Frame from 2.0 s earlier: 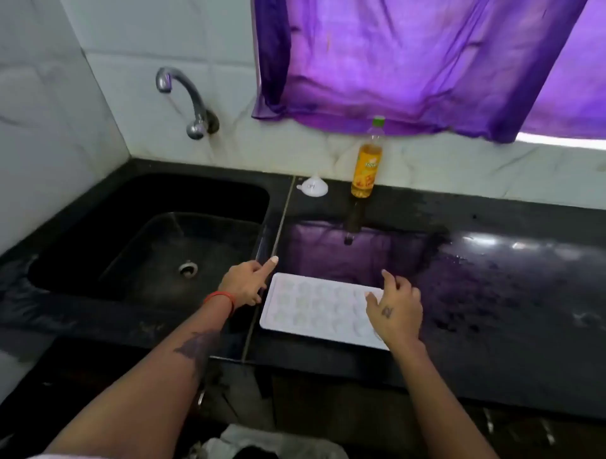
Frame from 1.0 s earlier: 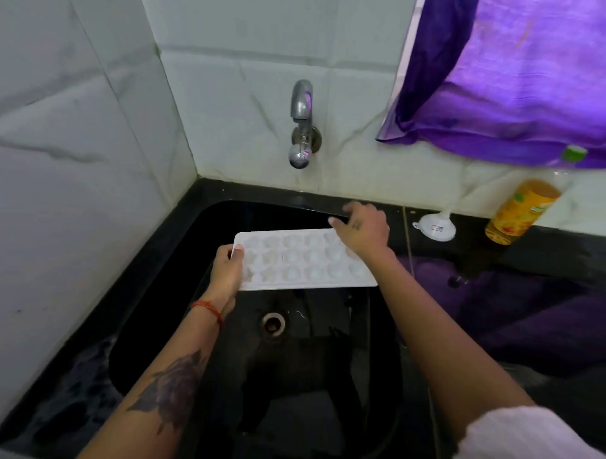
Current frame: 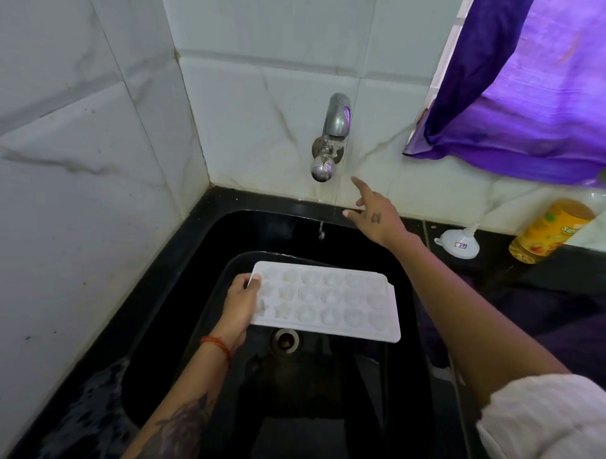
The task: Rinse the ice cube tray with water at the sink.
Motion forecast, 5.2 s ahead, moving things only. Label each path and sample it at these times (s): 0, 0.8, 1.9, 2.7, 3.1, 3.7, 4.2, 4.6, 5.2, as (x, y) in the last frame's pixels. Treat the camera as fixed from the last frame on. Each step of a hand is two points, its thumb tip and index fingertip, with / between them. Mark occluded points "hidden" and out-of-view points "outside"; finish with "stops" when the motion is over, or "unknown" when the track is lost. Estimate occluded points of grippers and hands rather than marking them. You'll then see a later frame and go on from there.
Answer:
white ice cube tray: (325, 300) (331, 256) (287, 232) (334, 231) (287, 229) (355, 249) (368, 238) (339, 234) (281, 242)
left hand: (256, 272)/(262, 277) (266, 253)/(272, 244) (248, 283)/(250, 273) (283, 228)/(280, 209) (235, 268)/(235, 249) (282, 225)/(300, 237) (304, 231)/(310, 223) (286, 218)/(288, 202) (216, 250)/(218, 237)
right hand: (344, 210)/(353, 179) (384, 274)/(378, 260) (318, 205)/(319, 182) (380, 258)/(385, 246) (329, 215)/(340, 195) (442, 236)/(412, 244) (434, 253)/(429, 236) (389, 260)/(395, 242) (350, 243)/(343, 222)

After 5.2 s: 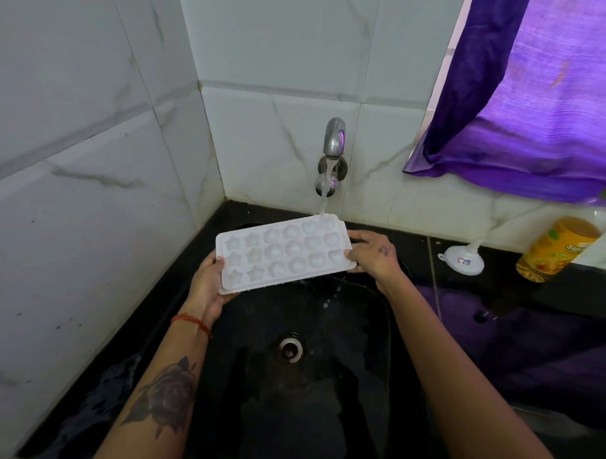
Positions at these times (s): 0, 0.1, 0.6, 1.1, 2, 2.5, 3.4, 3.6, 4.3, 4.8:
white ice cube tray: (284, 253) (299, 255) (360, 250) (365, 248) (286, 259) (291, 262) (323, 267) (340, 284) (341, 282) (333, 275)
left hand: (224, 258)/(227, 246) (237, 263)/(243, 252) (299, 247)/(306, 233) (306, 238)/(314, 225) (218, 250)/(222, 244) (226, 253)/(230, 249) (281, 295)/(285, 289) (307, 328)/(312, 326) (290, 308)/(288, 296) (281, 293)/(267, 268)
right hand: (348, 255)/(343, 235) (362, 254)/(357, 235) (428, 264)/(422, 244) (431, 268)/(427, 248) (318, 183)/(334, 194) (315, 180)/(319, 189) (360, 239)/(359, 238) (366, 240)/(366, 242) (392, 272)/(373, 251) (405, 284)/(392, 268)

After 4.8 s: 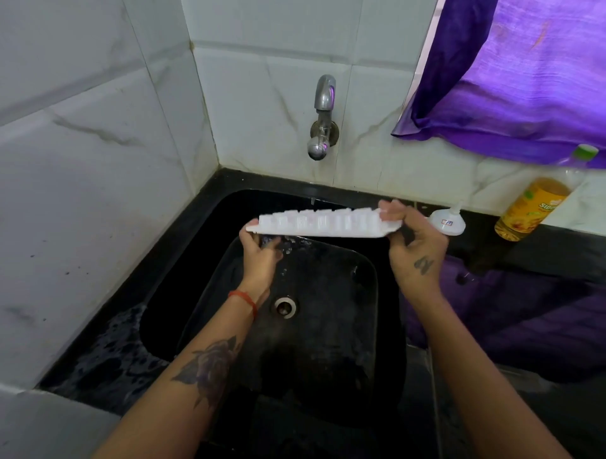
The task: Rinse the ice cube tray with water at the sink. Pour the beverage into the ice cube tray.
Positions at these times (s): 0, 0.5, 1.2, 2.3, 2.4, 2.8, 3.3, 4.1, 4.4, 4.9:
white ice cube tray: (324, 223) (316, 242) (385, 290) (539, 390) stops
orange drink bottle: (538, 202) (538, 202) (538, 202) (538, 202) (538, 202) (537, 199) outside outside outside outside
green bottle cap: (584, 152) (584, 152) (584, 152) (584, 152) (584, 152) (579, 152) outside outside outside outside
left hand: (275, 246)/(262, 223) (268, 273)/(253, 236) (318, 270)/(306, 257) (520, 294)/(501, 271) (529, 297)/(506, 263) (524, 311)/(494, 270) (554, 294)/(521, 252) outside outside outside
right hand: (388, 229)/(377, 214) (385, 254)/(375, 239) (446, 296)/(454, 273) (589, 305)/(593, 295) (572, 262)/(586, 247) (526, 192)/(560, 180) outside outside outside outside

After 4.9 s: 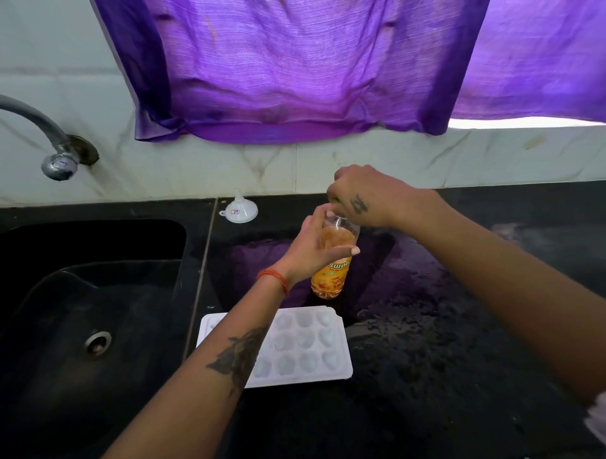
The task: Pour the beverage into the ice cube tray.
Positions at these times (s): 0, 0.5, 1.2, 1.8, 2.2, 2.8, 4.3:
orange drink bottle: (335, 256) (333, 256) (334, 253) (331, 253) (329, 252) (330, 250) (325, 240)
green bottle cap: (339, 199) (339, 203) (340, 198) (337, 198) (338, 197) (378, 208) (370, 315)
left hand: (358, 249)/(342, 207) (353, 251)/(336, 206) (357, 248)/(326, 203) (350, 245)/(328, 209) (343, 245)/(325, 213) (342, 260)/(318, 226) (238, 203)/(240, 194)
right hand: (328, 205)/(332, 201) (338, 204)/(323, 199) (324, 200)/(338, 196) (331, 202)/(324, 194) (331, 205)/(321, 206) (374, 223)/(366, 199) (307, 243)/(341, 214)

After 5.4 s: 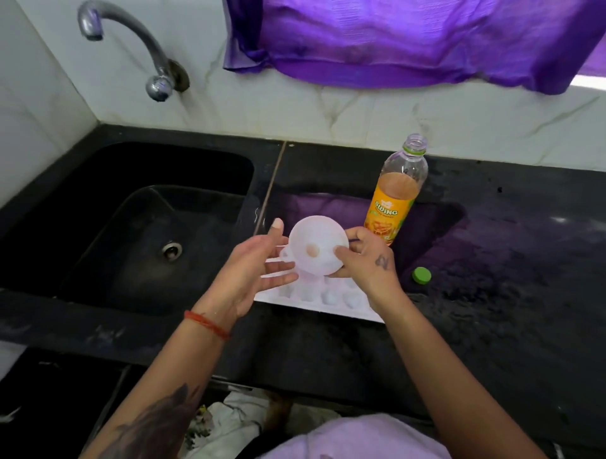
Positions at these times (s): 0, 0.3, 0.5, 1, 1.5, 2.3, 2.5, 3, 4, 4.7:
orange drink bottle: (396, 196) (396, 196) (396, 196) (397, 196) (364, 198) (356, 212) (356, 211) (352, 211) (376, 222) (377, 222)
small white funnel: (317, 245) (302, 237) (274, 225) (268, 229) (269, 234) (268, 230) (269, 230) (267, 231) (290, 234) (290, 234)
left hand: (286, 225)/(293, 244) (277, 243)/(274, 246) (247, 232)/(249, 230) (246, 227)/(247, 228) (247, 236)/(248, 235) (245, 230)/(246, 229) (245, 230)/(246, 229) (243, 232)/(245, 230) (266, 233)/(267, 232) (264, 234)/(266, 232)
right hand: (336, 249)/(335, 240) (319, 238)/(323, 234) (359, 209)/(379, 191) (368, 186)/(420, 164) (338, 204)/(364, 163) (331, 227)/(323, 188) (329, 226)/(321, 188) (327, 225)/(318, 187) (353, 235)/(345, 196) (354, 233)/(342, 196)

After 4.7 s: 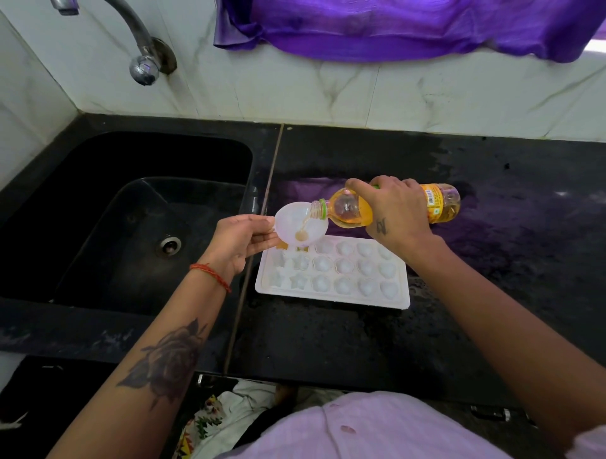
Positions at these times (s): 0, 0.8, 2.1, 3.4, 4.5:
orange drink bottle: (388, 205) (416, 212) (441, 224) (466, 229) (476, 233)
small white funnel: (301, 223) (323, 223) (347, 225) (371, 226) (383, 222)
left hand: (272, 224)/(273, 222) (293, 222)/(297, 220) (318, 224)/(321, 223) (341, 223)/(343, 222) (351, 220)/(355, 219)
right hand: (366, 219)/(352, 180) (391, 223)/(380, 184) (415, 231)/(407, 194) (446, 236)/(434, 195) (450, 239)/(448, 195)

